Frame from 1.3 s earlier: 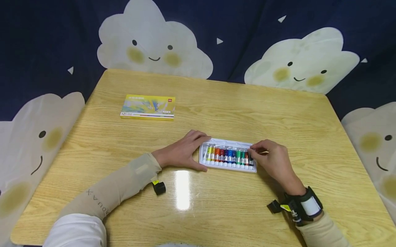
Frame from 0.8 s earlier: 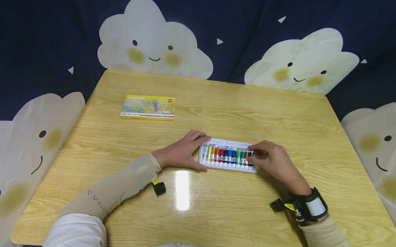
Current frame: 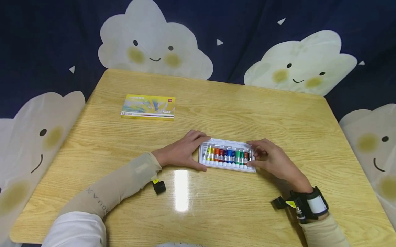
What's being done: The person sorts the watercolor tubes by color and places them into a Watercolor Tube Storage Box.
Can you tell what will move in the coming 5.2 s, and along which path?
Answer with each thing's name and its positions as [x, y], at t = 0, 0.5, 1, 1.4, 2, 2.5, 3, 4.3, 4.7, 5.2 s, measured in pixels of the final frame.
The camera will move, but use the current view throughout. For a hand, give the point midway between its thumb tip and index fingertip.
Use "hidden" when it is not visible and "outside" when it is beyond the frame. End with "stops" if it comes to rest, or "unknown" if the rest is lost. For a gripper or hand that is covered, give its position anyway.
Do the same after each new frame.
white tray of watercolor tubes: [227, 156] [227, 156] [227, 155] [227, 155] [227, 154] [226, 153] [226, 147] [223, 135] [222, 134] [220, 137]
yellow watercolor box sleeve: [148, 106] [148, 106] [148, 106] [148, 106] [148, 106] [148, 107] [153, 114] [171, 125] stops
left hand: [211, 152] [211, 153] [211, 153] [211, 148] [189, 115] [169, 107] [175, 114] [191, 128] stops
right hand: [249, 154] [250, 151] [239, 161] [240, 158] [239, 158] [239, 156] [239, 151] [233, 139] stops

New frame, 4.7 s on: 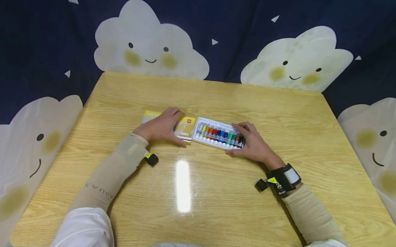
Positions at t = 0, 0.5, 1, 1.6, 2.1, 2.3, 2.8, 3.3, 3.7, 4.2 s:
white tray of watercolor tubes: [220, 134] [217, 136] [215, 139] [212, 140] [208, 140] [209, 141] [213, 140] [213, 144] [214, 144] hidden
yellow watercolor box sleeve: [168, 127] [169, 128] [174, 130] [177, 132] [181, 135] [182, 135] [184, 136] [185, 135] [185, 135] hidden
left hand: [189, 130] [190, 131] [194, 134] [199, 137] [203, 139] [204, 140] [208, 141] stops
right hand: [231, 138] [229, 140] [227, 142] [222, 142] [213, 141] [211, 141] [206, 140] stops

